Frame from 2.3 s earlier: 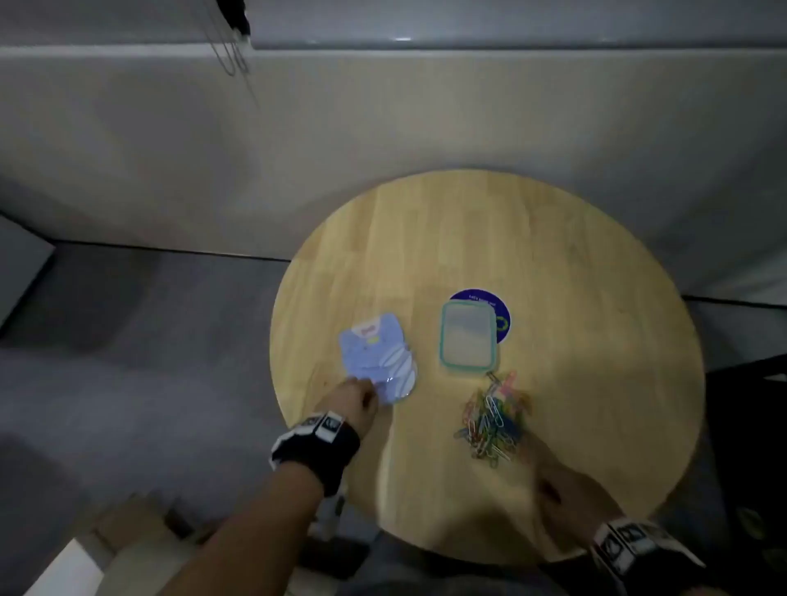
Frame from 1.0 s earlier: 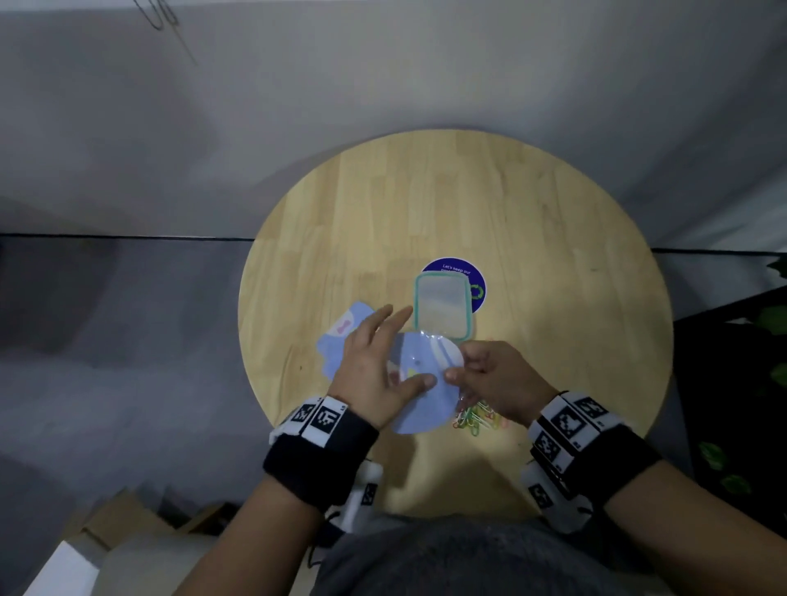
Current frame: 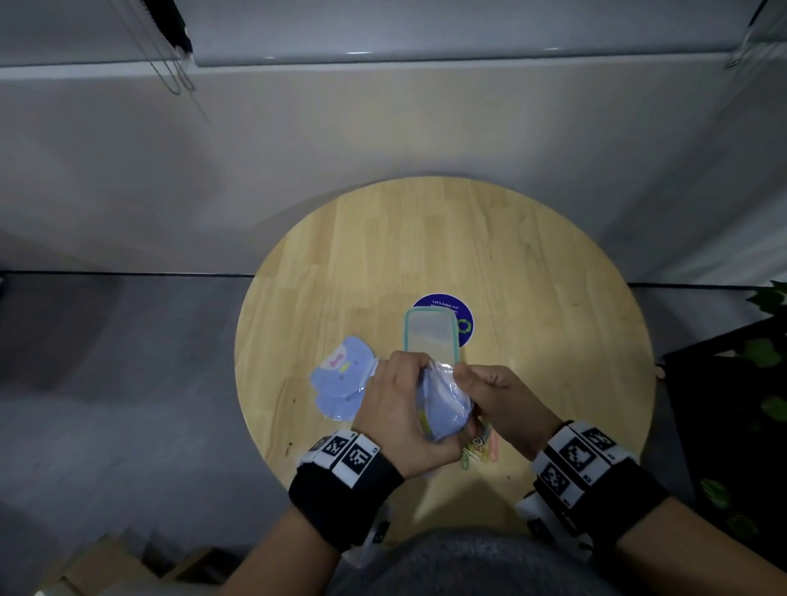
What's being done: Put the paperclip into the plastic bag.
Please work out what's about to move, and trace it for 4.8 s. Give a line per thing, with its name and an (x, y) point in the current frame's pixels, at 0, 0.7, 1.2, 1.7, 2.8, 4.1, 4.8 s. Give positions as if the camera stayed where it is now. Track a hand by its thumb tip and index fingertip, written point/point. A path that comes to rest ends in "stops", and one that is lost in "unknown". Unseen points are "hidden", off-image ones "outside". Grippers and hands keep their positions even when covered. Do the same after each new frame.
light blue plastic zip bag: (443, 401) (456, 407) (435, 416) (444, 398) (414, 451) hidden (453, 429)
bunch of colorful paperclips: (481, 444) (481, 444) (481, 444) (481, 444) (453, 424) hidden (466, 439)
left hand: (462, 432)/(435, 373) (477, 433)/(434, 378) (425, 385)/(421, 398) (456, 409)/(442, 335) (426, 476)/(400, 426) (461, 400)/(438, 381) (416, 420)/(412, 431)
right hand: (452, 362)/(460, 409) (446, 389)/(470, 407) (462, 386)/(462, 401) (459, 377)/(438, 397) (449, 449)/(441, 401) (455, 403)/(434, 383) (486, 413)/(484, 408)

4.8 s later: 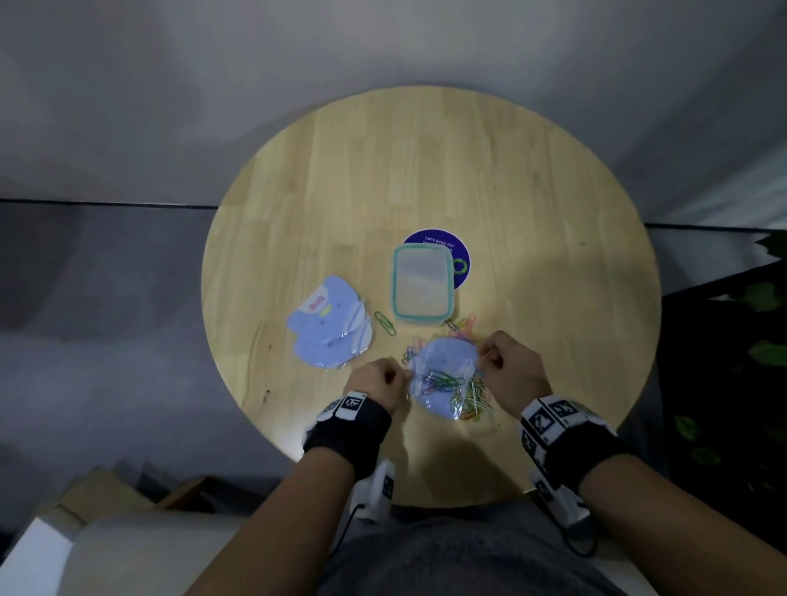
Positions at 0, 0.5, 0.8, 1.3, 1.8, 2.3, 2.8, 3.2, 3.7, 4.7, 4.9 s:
light blue plastic zip bag: (444, 377) (435, 367) (430, 379) (433, 380) (430, 369) (419, 331) (429, 365) (402, 360) (402, 383) (448, 342) (449, 339)
bunch of colorful paperclips: (457, 388) (461, 383) (458, 395) (455, 398) (466, 397) (448, 394) (479, 404) (479, 404) (463, 367) (544, 407) (544, 407)
left hand: (405, 368)/(399, 379) (396, 352)/(395, 369) (406, 368)/(405, 379) (404, 343)/(396, 352) (401, 344)/(402, 326) (410, 321)/(409, 312) (456, 413)/(418, 292) (393, 380)/(376, 357) (415, 419)/(392, 342) (468, 361)/(445, 318) (483, 367)/(447, 296)
right hand: (481, 362)/(479, 356) (481, 353)/(475, 337) (448, 359)/(419, 330) (440, 354)/(428, 325) (440, 352)/(435, 326) (447, 352)/(440, 353) (422, 335)/(434, 338) (470, 352)/(491, 345) (483, 390)/(482, 373) (470, 325)/(453, 314) (456, 330)/(447, 336)

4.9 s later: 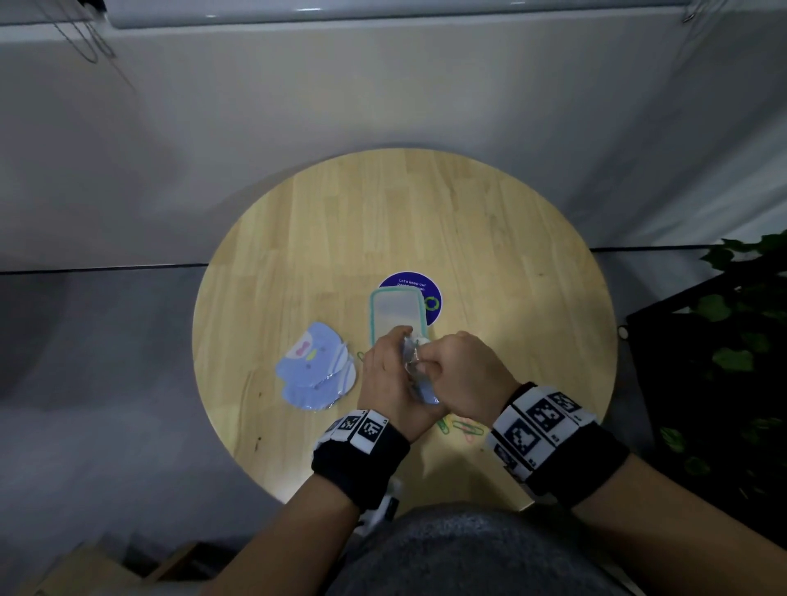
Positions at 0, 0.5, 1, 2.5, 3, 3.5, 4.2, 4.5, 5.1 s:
light blue plastic zip bag: (419, 371) (405, 359) (383, 392) (419, 368) (413, 372) (373, 396) (372, 400) (366, 406) (360, 417)
bunch of colorful paperclips: (461, 423) (461, 423) (430, 390) (429, 392) (429, 392) (429, 392) (429, 392) (429, 392) (423, 386)
left hand: (452, 394)/(415, 333) (421, 384)/(415, 341) (412, 421)/(369, 352) (441, 388)/(409, 332) (427, 399)/(398, 333) (384, 422)/(381, 385) (381, 429)/(363, 380) (378, 434)/(360, 372) (376, 442)/(348, 385)
right hand: (424, 363)/(418, 369) (446, 324)/(429, 323) (439, 415)/(456, 379) (442, 341)/(425, 343) (454, 361)/(467, 356) (461, 432)/(473, 408) (450, 409)/(447, 402) (473, 430)/(472, 413) (429, 411)/(451, 381)

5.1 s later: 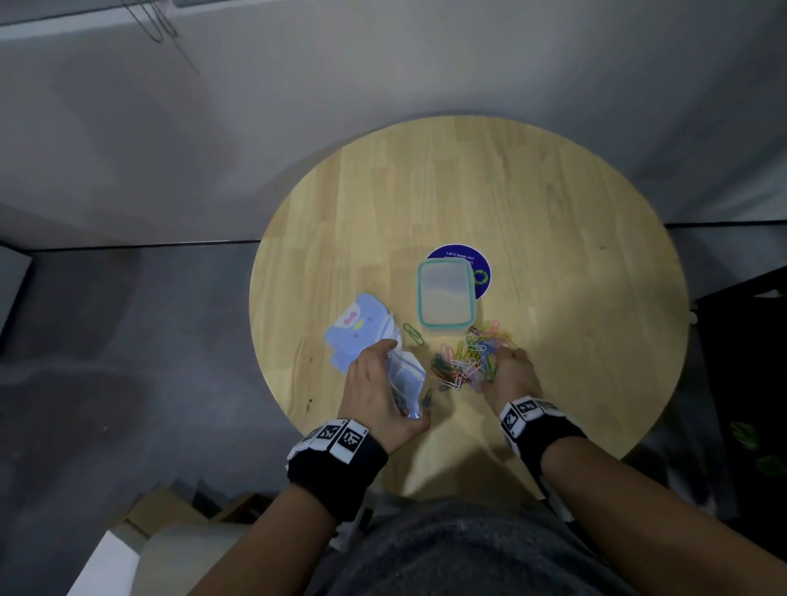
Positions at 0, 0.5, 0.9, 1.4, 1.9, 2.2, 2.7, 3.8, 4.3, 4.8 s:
light blue plastic zip bag: (407, 383) (415, 377) (457, 356) (458, 345) (417, 370) (406, 384) (429, 375) (474, 352) (470, 349) (435, 353)
left hand: (423, 409)/(395, 352) (418, 405)/(403, 387) (487, 384)/(447, 323) (479, 362)/(449, 316) (437, 388)/(420, 385) (416, 410)/(391, 392) (441, 405)/(419, 391) (497, 379)/(464, 311) (492, 375)/(466, 313) (451, 376)/(421, 317)
right hand: (475, 385)/(499, 356) (498, 379)/(494, 373) (459, 326)/(461, 314) (458, 338)/(447, 331) (507, 355)/(498, 316) (502, 354)/(486, 339) (502, 359)/(503, 360) (484, 331)/(475, 339) (469, 339)/(474, 319) (492, 331)/(501, 328)

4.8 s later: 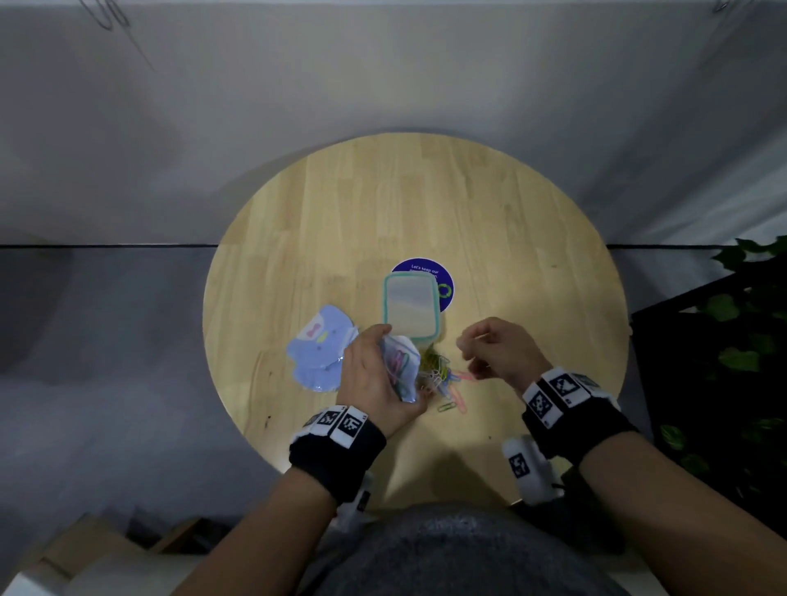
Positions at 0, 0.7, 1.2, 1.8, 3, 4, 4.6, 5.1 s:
light blue plastic zip bag: (401, 367) (369, 403) (394, 389) (412, 372) (381, 394) (413, 369) (427, 364) (405, 358)
bunch of colorful paperclips: (441, 377) (419, 368) (436, 376) (450, 387) (416, 365) (457, 396) stops
left hand: (416, 390)/(387, 331) (383, 429)/(353, 364) (404, 417)/(380, 355) (429, 399)/(399, 353) (390, 415)/(379, 374) (444, 391)/(401, 333) (443, 387)/(413, 321) (424, 380)/(392, 330)
right hand: (456, 345)/(465, 343) (432, 378)/(436, 366) (439, 366)/(439, 361) (455, 332)/(453, 337) (441, 384)/(436, 368) (431, 362)/(410, 350) (431, 360)/(445, 350) (446, 321)/(432, 314)

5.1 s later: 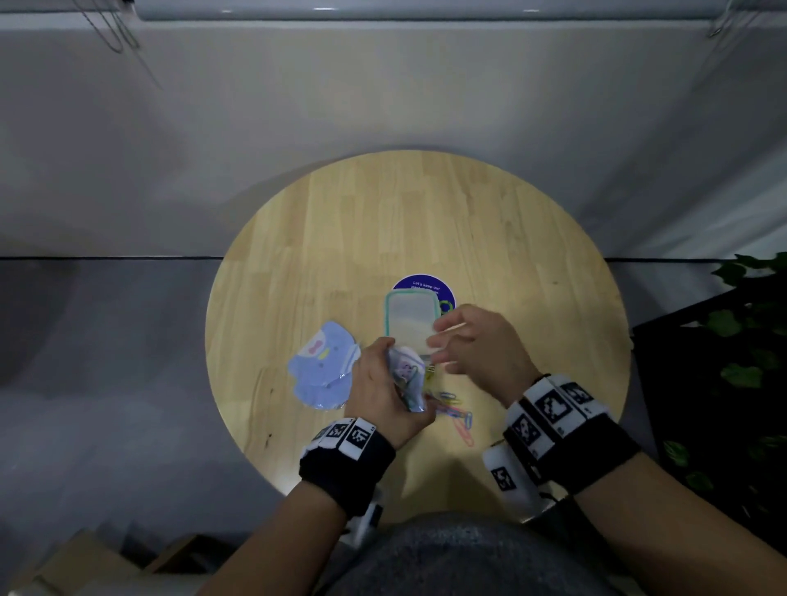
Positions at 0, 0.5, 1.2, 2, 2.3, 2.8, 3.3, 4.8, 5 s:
light blue plastic zip bag: (408, 377) (381, 401) (372, 411) (425, 387) (442, 365) (438, 365) (433, 346) (400, 385) (396, 382)
bunch of colorful paperclips: (451, 410) (451, 410) (411, 379) (448, 353) (450, 337) (464, 434) (464, 434) (437, 400) (434, 400)
clear container with teal-rimmed lid: (412, 320) (409, 301) stops
left hand: (427, 399)/(395, 349) (401, 426)/(367, 367) (391, 435)/(360, 378) (460, 412)/(415, 352) (471, 385)/(431, 329) (460, 380)/(426, 324) (453, 368)/(422, 316) (411, 403)/(384, 351) (408, 404)/(380, 350)
right hand: (449, 341)/(435, 334) (448, 340)/(432, 337) (435, 387)/(426, 374) (445, 342)/(446, 332) (447, 330)/(445, 324) (452, 367)/(430, 373) (432, 379)/(416, 376) (449, 413)/(454, 389) (462, 406)/(458, 396)

